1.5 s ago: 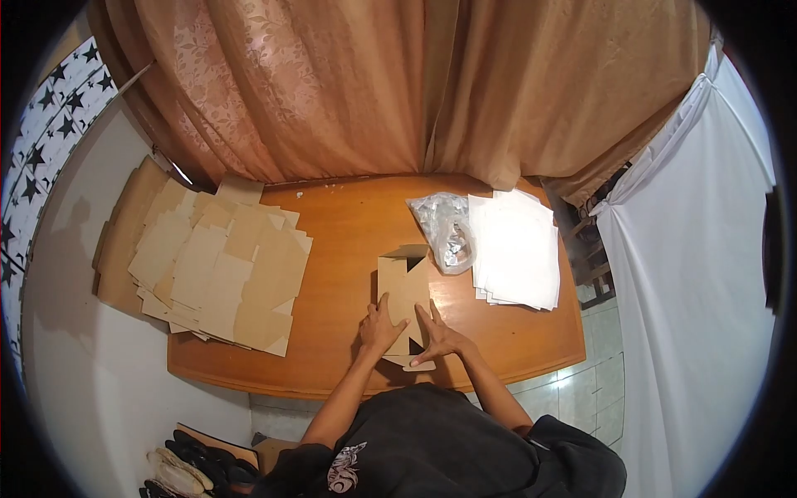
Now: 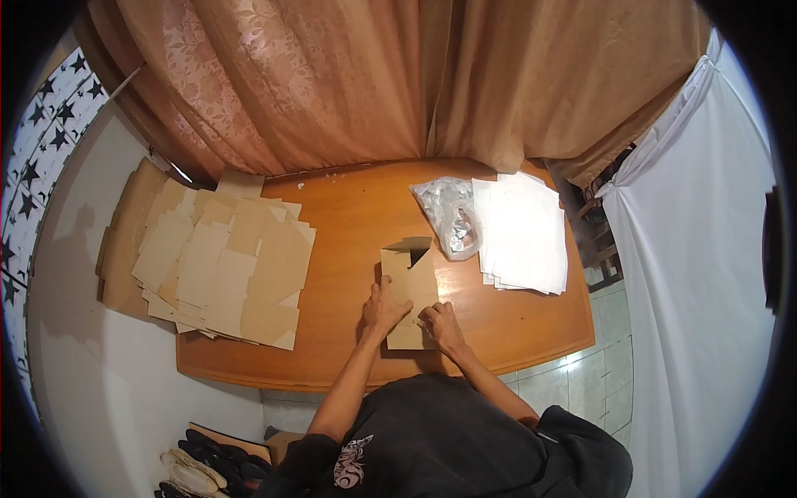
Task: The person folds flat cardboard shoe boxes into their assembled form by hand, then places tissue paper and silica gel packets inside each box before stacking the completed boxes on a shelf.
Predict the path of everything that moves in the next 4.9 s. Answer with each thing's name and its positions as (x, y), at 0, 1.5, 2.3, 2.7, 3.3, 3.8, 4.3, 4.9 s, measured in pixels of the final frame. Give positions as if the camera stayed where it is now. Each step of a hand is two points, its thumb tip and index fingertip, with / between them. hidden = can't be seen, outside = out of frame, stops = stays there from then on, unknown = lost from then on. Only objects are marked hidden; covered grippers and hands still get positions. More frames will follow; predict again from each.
left hand: (409, 303)/(389, 281) (403, 303)/(383, 291) (405, 304)/(385, 291) (406, 305)/(385, 293) (419, 270)/(408, 245) (419, 282)/(399, 252) (405, 280)/(378, 255) (399, 286)/(388, 254)
right hand: (421, 321)/(423, 313) (419, 286)/(410, 281) (415, 278)/(417, 271) (411, 289)/(414, 279) (430, 328)/(422, 342) (418, 326)/(428, 309) (420, 320)/(427, 310) (427, 319)/(451, 299)

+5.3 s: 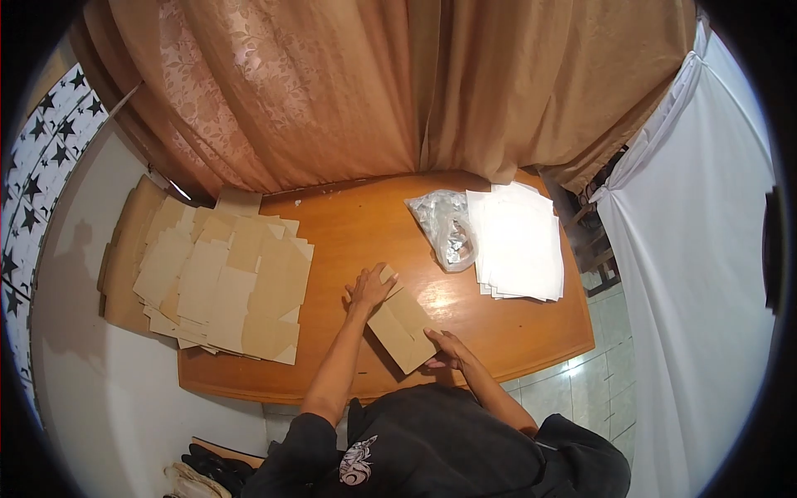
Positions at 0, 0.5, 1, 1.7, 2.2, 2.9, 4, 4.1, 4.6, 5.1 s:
brown cardboard shoe box: (401, 324) (412, 281) (406, 308) (409, 303) (437, 290) (400, 263) stops
white tissue paper sheet: (517, 243) (517, 243) (517, 243) (517, 243) (517, 243) (527, 241) (501, 252) (483, 264) (415, 305) (409, 310)
left hand: (397, 278)/(380, 263) (372, 280)/(354, 262) (379, 348)/(353, 322) (381, 346)/(362, 326) (398, 328)/(381, 308) (523, 294)/(526, 272) (483, 256)/(483, 256) (462, 267)/(464, 265) (360, 326)/(357, 327) (353, 323)/(337, 317)
right hand: (426, 329)/(436, 334) (437, 311)/(476, 278) (437, 338)/(460, 309) (449, 332)/(462, 309) (479, 321)/(494, 301) (537, 297)/(537, 278) (530, 273)/(550, 248) (516, 279)/(514, 268) (471, 291)/(479, 277) (462, 294)/(477, 269)

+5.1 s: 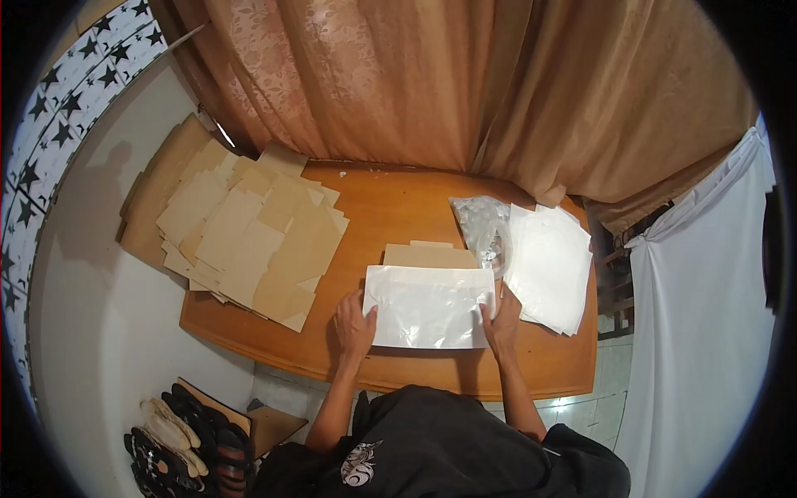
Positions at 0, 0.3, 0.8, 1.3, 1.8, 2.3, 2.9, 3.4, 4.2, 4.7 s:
white tissue paper sheet: (430, 308) (428, 306) (424, 313) (427, 316) (425, 319) stops
small silica gel packet: hidden hidden hidden hidden hidden hidden hidden hidden (503, 259) (484, 286)
left hand: (371, 307)/(357, 297) (422, 322)/(412, 290) (421, 329)/(411, 300) (428, 330)/(412, 304) (410, 337)/(411, 303) (408, 337)/(413, 300) (408, 334)/(406, 311) (493, 288)/(490, 284) (490, 273)/(479, 265) (466, 293)/(463, 294)
right hand: (485, 305)/(506, 285) (429, 323)/(444, 292) (424, 331)/(445, 301) (426, 331)/(449, 300) (449, 323)/(446, 302) (444, 325)/(444, 305) (440, 330)/(444, 307) (503, 291)/(501, 288) (493, 271)/(493, 263) (476, 291)/(471, 290)

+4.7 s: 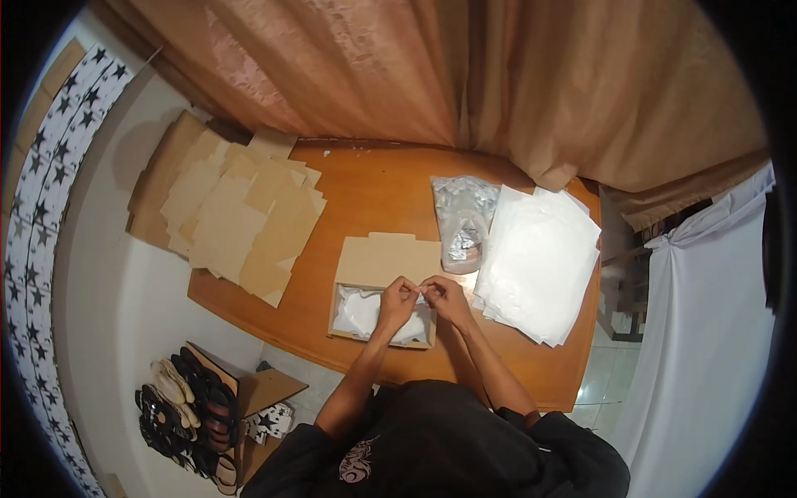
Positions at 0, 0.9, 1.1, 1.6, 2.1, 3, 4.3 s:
brown cardboard shoe box: (384, 289) (376, 285) (374, 300) (368, 300) (369, 300) (379, 295) outside
small silica gel packet: (421, 289) (356, 317) (356, 317) hidden hidden hidden hidden
left hand: (417, 289)/(415, 290) (314, 255)/(332, 256) (305, 260)/(322, 258) (332, 301)/(325, 281) (337, 317)/(337, 304) (403, 339)/(377, 328) outside
right hand: (427, 288)/(424, 287) (446, 265)/(438, 263) (440, 276)/(430, 281) (375, 330)/(389, 307) (388, 328)/(387, 318) (425, 308)/(430, 284) outside

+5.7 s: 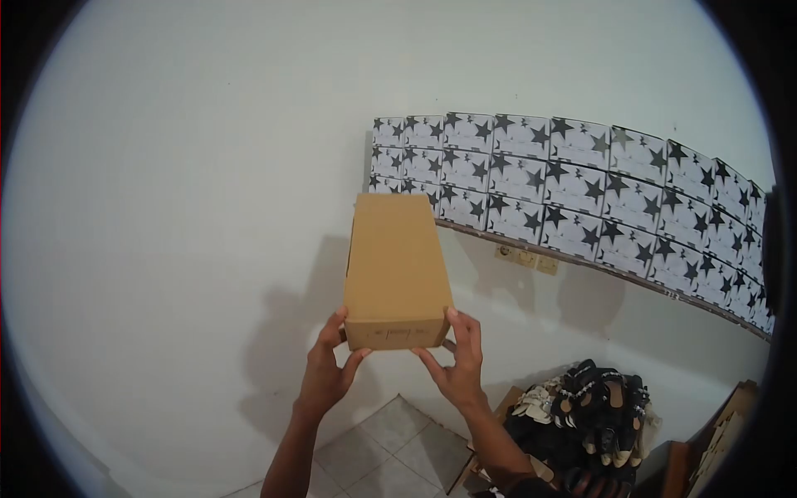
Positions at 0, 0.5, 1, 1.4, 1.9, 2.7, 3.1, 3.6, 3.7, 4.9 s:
brown cardboard shoe box: (396, 271) (363, 146) (377, 108) (391, 93) (408, 98) (411, 99) (411, 99) hidden hidden hidden
left hand: (365, 352)/(340, 308) (328, 184)/(308, 150) (352, 134)/(334, 108) (367, 113)/(350, 89) (379, 112)/(370, 98) (359, 151)/(362, 141) (437, 305)/(452, 299) outside outside unknown
right hand: (419, 349)/(449, 307) (362, 187)/(374, 148) (378, 136)/(378, 103) (388, 113)/(386, 90) (395, 116)/(397, 105) (384, 163)/(392, 143) (487, 340)/(512, 330) outside outside unknown

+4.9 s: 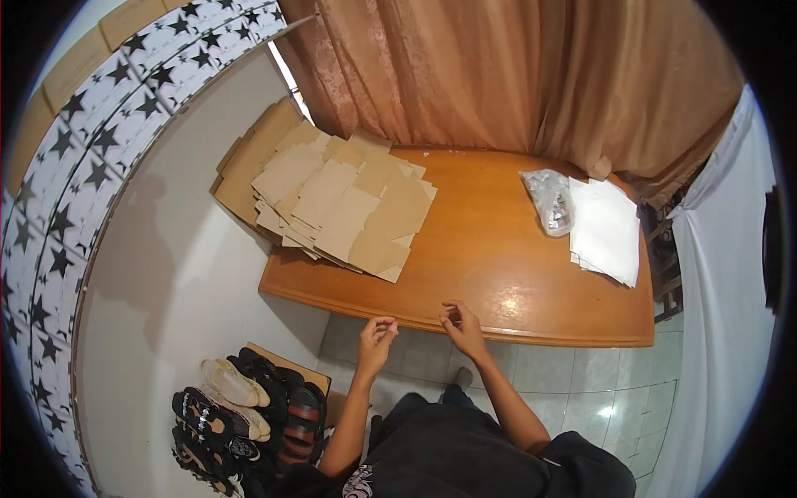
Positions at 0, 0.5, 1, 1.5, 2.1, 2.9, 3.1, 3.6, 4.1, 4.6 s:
brown cardboard shoe box: (376, 218) (376, 218) (377, 216) (380, 218) (400, 190) (508, 222) (523, 226) (519, 212) (501, 245) (503, 249)
left hand: (394, 326)/(393, 322) (390, 270)/(389, 268) (386, 251)/(387, 247) (388, 262)/(385, 249) (421, 207)/(403, 187) (475, 178)/(458, 164) (506, 233)/(482, 206) (497, 220)/(492, 204) (492, 252)/(472, 225) (498, 261)/(476, 227)
right hand: (443, 317)/(445, 303) (429, 269)/(430, 261) (401, 253)/(407, 242) (395, 264)/(405, 253) (415, 202)/(422, 195) (544, 236)/(548, 204) (548, 237)/(554, 208) (560, 218)/(565, 192) (526, 260)/(528, 231) (504, 257)/(518, 239)

